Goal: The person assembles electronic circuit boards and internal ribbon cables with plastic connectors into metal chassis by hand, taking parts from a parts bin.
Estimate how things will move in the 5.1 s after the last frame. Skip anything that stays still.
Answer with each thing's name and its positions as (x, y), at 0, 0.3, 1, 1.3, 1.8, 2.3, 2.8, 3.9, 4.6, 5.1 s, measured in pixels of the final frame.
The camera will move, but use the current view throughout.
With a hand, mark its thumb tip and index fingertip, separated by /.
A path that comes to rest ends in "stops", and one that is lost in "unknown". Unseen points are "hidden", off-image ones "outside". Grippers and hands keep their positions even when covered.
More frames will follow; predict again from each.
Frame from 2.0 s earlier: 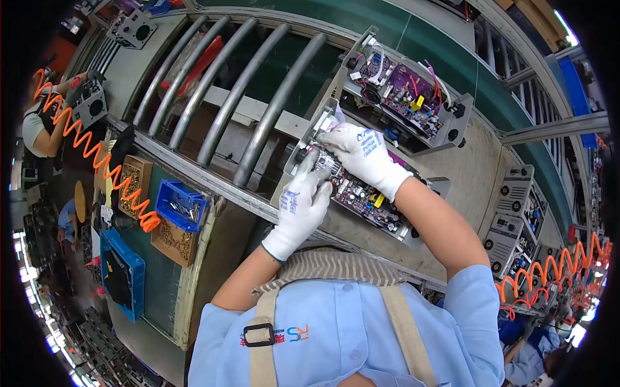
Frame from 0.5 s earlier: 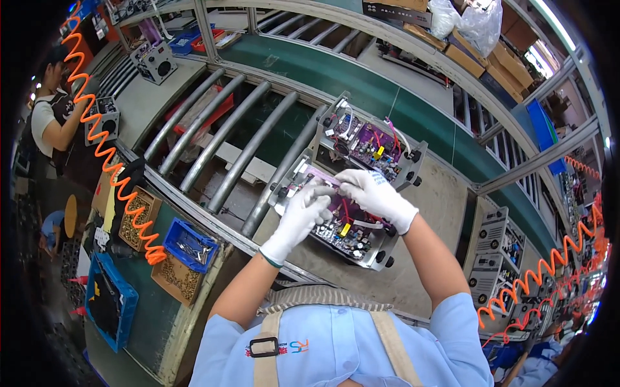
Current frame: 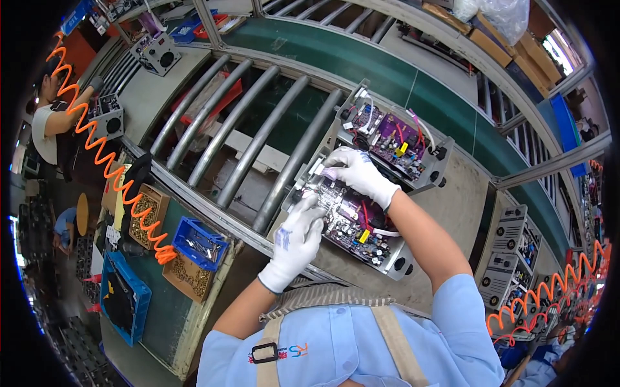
metal chassis with purple circuit boards: (353, 221) (353, 221) (353, 221) (353, 221) (353, 221) (353, 221) (345, 268) (364, 259) stops
metal chassis with purple circuit boards: (393, 140) (393, 140) (393, 140) (393, 140) (393, 140) (393, 140) (393, 140) (386, 187) (402, 175) (402, 175)
pale purple ribbon cable with white connectors: (329, 172) (323, 179) (315, 177) (319, 182) (323, 185) (333, 233) stops
left hand: (320, 222)/(321, 210) (320, 227)/(315, 209) (319, 226)/(305, 200) (326, 232)/(309, 205) (339, 246)/(318, 210) (258, 215)/(254, 198) (277, 267)/(274, 257) (360, 162)/(366, 155) (427, 198)/(427, 198) (414, 201)/(416, 200)
right hand: (329, 173)/(326, 167) (324, 183)/(318, 179) (311, 183)/(302, 178) (317, 187)/(316, 177) (315, 193)/(319, 182) (424, 216)/(429, 202) (392, 298)/(401, 275) (403, 191)/(409, 188) (439, 210)/(442, 207) (428, 225)/(443, 204)

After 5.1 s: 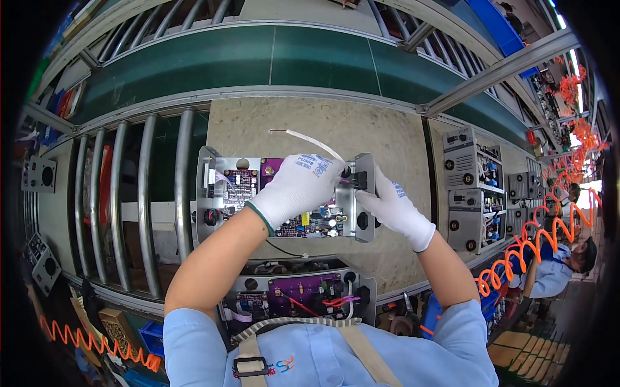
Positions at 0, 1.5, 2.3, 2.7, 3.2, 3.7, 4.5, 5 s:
left hand: (329, 180)/(331, 174) (301, 141)/(310, 127) (316, 187)/(327, 177) (303, 190)/(318, 173) (320, 190)/(322, 178) (242, 218)/(238, 196) (289, 193)/(280, 172) (292, 276)/(284, 257)
right hand: (358, 196)/(367, 159) (321, 205)/(311, 170) (338, 187)/(343, 180) (332, 201)/(351, 160) (339, 198)/(354, 157) (312, 141)/(315, 125) (306, 180)/(305, 173) (325, 189)/(328, 180)

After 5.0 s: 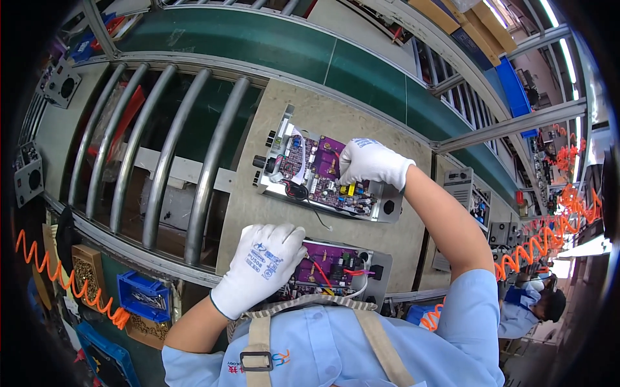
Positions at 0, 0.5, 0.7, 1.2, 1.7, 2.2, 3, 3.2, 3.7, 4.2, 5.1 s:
metal chassis with purple circuit boards: (329, 173) (329, 173) (329, 173) (332, 163) (326, 160) (327, 161) (333, 158) stops
left hand: (302, 252)/(299, 232) (294, 242)/(294, 224) (250, 200)/(248, 189) (277, 158)/(277, 138) (270, 165)/(267, 152) (274, 173)/(270, 167) (291, 176)/(282, 179) (295, 170)/(290, 188) (286, 171)/(268, 138) (287, 167)/(270, 140) (263, 168)/(259, 159)
right hand: (345, 184)/(349, 178) (341, 184)/(345, 169) (337, 178)/(342, 165) (303, 156)/(311, 131) (289, 138)/(289, 104) (318, 116)/(317, 106) (293, 183)/(294, 179) (295, 186)/(301, 188) (324, 156)/(330, 166) (326, 156)/(332, 165) (324, 207)/(324, 196)

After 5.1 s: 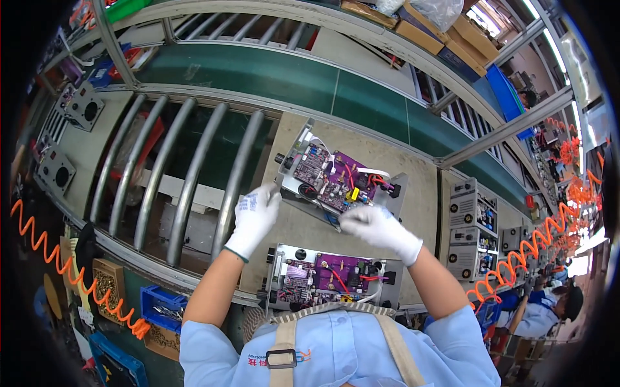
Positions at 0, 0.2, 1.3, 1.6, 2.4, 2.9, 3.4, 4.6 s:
pale purple ribbon cable with white connectors: hidden hidden (324, 163) (324, 160) (326, 110) (328, 113) (326, 121) (313, 143)
left hand: (282, 194)/(277, 186) (318, 207)/(324, 194) (316, 171)/(319, 163) (304, 174)/(314, 162) (322, 153)/(328, 117) (317, 158)/(327, 123) (307, 163)/(319, 130) (277, 169)/(279, 159)
right hand: (339, 226)/(340, 217) (324, 241)/(319, 218) (321, 177)/(313, 172) (334, 161)/(331, 166) (347, 163)/(358, 172) (340, 164)/(352, 173) (328, 164)/(341, 172) (285, 152)/(286, 170)

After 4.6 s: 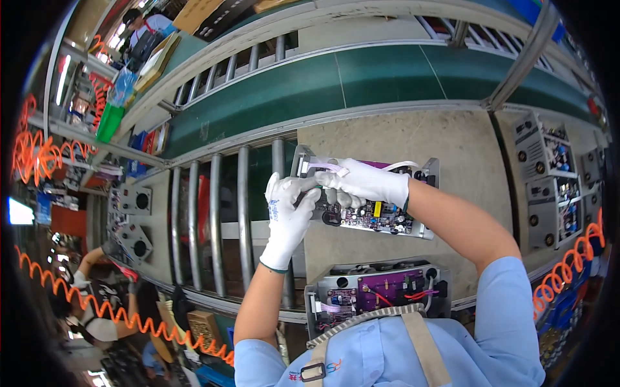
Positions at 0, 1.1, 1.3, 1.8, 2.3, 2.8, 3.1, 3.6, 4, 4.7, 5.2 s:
metal chassis with purple circuit boards: (378, 294) (378, 294) (378, 294) (378, 294) (378, 294) (378, 294) (378, 294) (378, 294) (378, 294) (363, 293) (380, 262)
pale purple ribbon cable with white connectors: (327, 167) (302, 146) (306, 155) (313, 170) (305, 177) (306, 177) (312, 175) (306, 176) (306, 176) (306, 176) hidden
left hand: (315, 195)/(313, 185) (287, 196)/(284, 187) (289, 192)/(295, 172) (305, 183)/(305, 166) (324, 229)/(318, 215) (332, 223)/(316, 211) (339, 220)/(320, 210) (348, 210)/(323, 206) (292, 224)/(271, 207) (293, 264)/(277, 241) (431, 354)/(442, 351)
right hand: (313, 178)/(325, 192) (289, 156)/(279, 156) (293, 145)/(284, 155) (328, 174)/(328, 175) (311, 184)/(307, 185) (315, 184)/(304, 184) (314, 182)/(308, 180) (322, 173)/(325, 166) (398, 164)/(400, 130) (413, 284)/(424, 254) (459, 359)/(463, 353)

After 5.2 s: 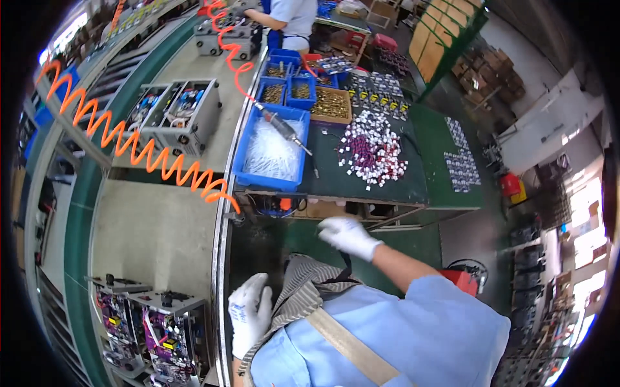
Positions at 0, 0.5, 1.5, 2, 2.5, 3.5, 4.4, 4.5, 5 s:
bunch of twisted wires with white plugs: hidden hidden (344, 136) (338, 149) (335, 153) (346, 163) (341, 168) (341, 171) (354, 174)
left hand: (266, 289)/(262, 278) (331, 227)/(328, 217) (351, 151)/(351, 143) (345, 159)/(344, 161) (340, 151)/(340, 160) (356, 155)/(355, 166) (341, 161)/(343, 166) (341, 164)/(344, 170) (356, 168)/(359, 172)
right hand: (323, 235)/(321, 227) (333, 145)/(337, 137) (383, 128)/(377, 124) (379, 146)/(374, 146) (366, 147)/(366, 145) (397, 141)/(399, 144) (385, 160)/(385, 160) (386, 151)/(386, 149) (375, 169)/(377, 164)

